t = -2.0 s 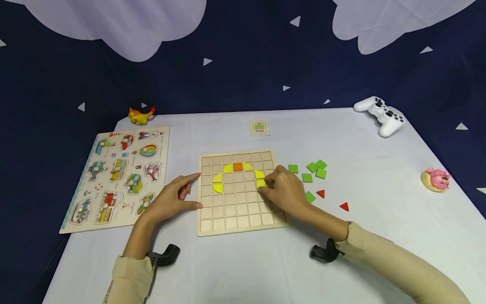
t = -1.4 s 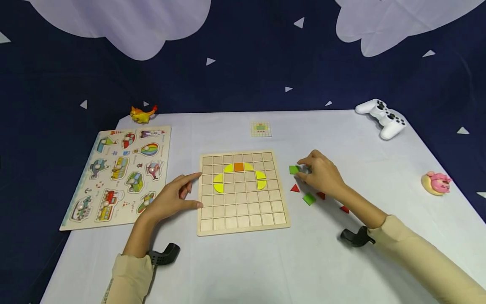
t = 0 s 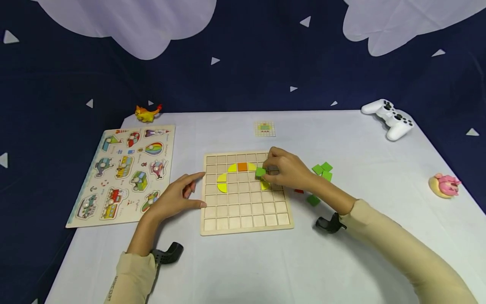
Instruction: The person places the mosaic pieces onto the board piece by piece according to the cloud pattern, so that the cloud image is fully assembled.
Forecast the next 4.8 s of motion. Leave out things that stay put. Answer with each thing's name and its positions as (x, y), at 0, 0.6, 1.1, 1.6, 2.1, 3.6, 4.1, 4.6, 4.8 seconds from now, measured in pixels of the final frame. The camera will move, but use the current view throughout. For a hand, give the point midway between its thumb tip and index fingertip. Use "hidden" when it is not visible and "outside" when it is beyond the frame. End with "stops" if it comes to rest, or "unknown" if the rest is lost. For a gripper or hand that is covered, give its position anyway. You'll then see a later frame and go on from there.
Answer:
green square tile: (260, 172) (237, 178) (231, 177) stops
green square tile: (313, 180) (313, 180) (313, 180) (313, 180) (312, 178) (251, 175) (243, 177) stops
right hand: (264, 174) (240, 178) (235, 179) (257, 174) (307, 178) (254, 178) (246, 178) (258, 171) (287, 169)

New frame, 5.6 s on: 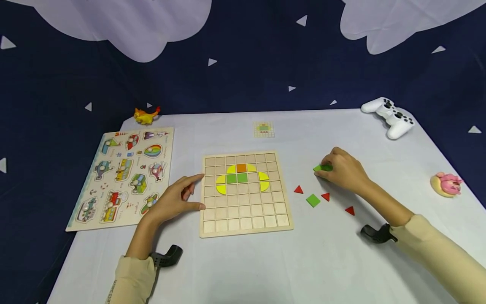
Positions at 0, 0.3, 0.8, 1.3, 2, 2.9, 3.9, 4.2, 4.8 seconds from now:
green square tile: (318, 169) (318, 170) (294, 167) (258, 172) (252, 177) stops
green square tile: (327, 167) (327, 167) (327, 167) (327, 167) (327, 167) (331, 168) (299, 164) (273, 167) (242, 182)
right hand: (321, 171) (321, 173) (298, 169) (262, 174) (254, 177) (334, 167) (303, 166) (276, 170) (246, 183)

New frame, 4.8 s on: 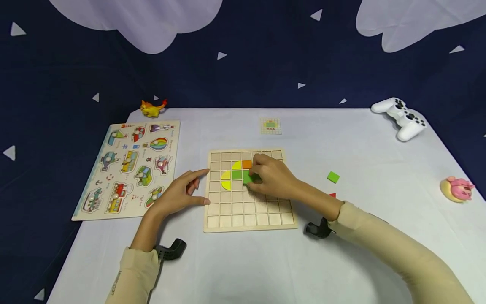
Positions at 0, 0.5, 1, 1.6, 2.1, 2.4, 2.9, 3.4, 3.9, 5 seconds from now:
green square tile: (248, 179) (237, 184) stops
green square tile: (333, 177) (333, 177) (333, 177) (334, 176) (334, 175) (331, 174) (299, 173) (261, 181) (248, 183) (248, 184)
right hand: (251, 181) (239, 186) (244, 182) (314, 172) (337, 177) (334, 177) (303, 177) (264, 185) (250, 185) (294, 185)

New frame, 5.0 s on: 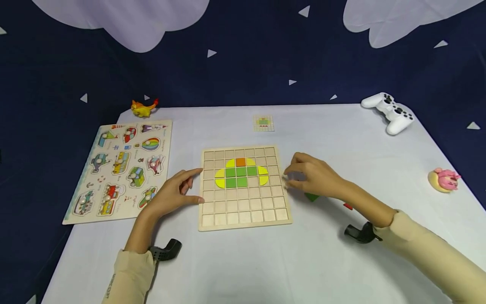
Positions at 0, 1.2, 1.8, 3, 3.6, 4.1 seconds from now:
green square tile: (311, 196) (307, 192) (274, 184) (253, 181) stops
right hand: (286, 181) (313, 195) (276, 186) (256, 183) (295, 184) (302, 186)

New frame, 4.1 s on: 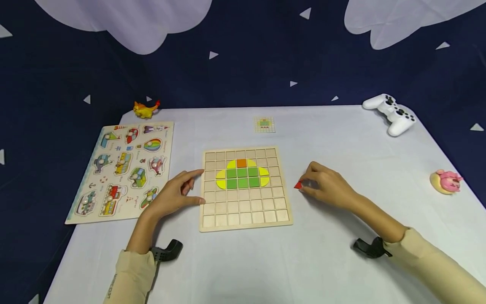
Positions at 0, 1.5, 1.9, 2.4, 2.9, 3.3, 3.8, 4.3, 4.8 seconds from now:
red triangle tile: (298, 186) (249, 190) (235, 196) stops
red triangle tile: (325, 192) (325, 192) (325, 192) (325, 192) (325, 192) (326, 192) (327, 191) (328, 190) (313, 188)
right hand: (303, 187) (249, 193) (236, 196) (232, 199) (238, 192) (281, 185) (320, 189) (329, 193) (315, 191)

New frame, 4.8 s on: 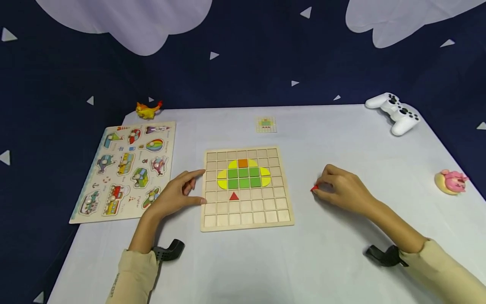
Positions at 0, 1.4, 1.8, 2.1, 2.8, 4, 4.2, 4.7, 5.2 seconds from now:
red triangle tile: (314, 188) (248, 194) (244, 195) stops
red triangle tile: (352, 206) (352, 206) (352, 206) (352, 206) (352, 206) (352, 206) (352, 206) (352, 204) (318, 197)
right hand: (316, 191) (249, 196) (245, 196) (244, 197) (246, 198) (338, 204) (348, 205) (353, 207) (322, 199)

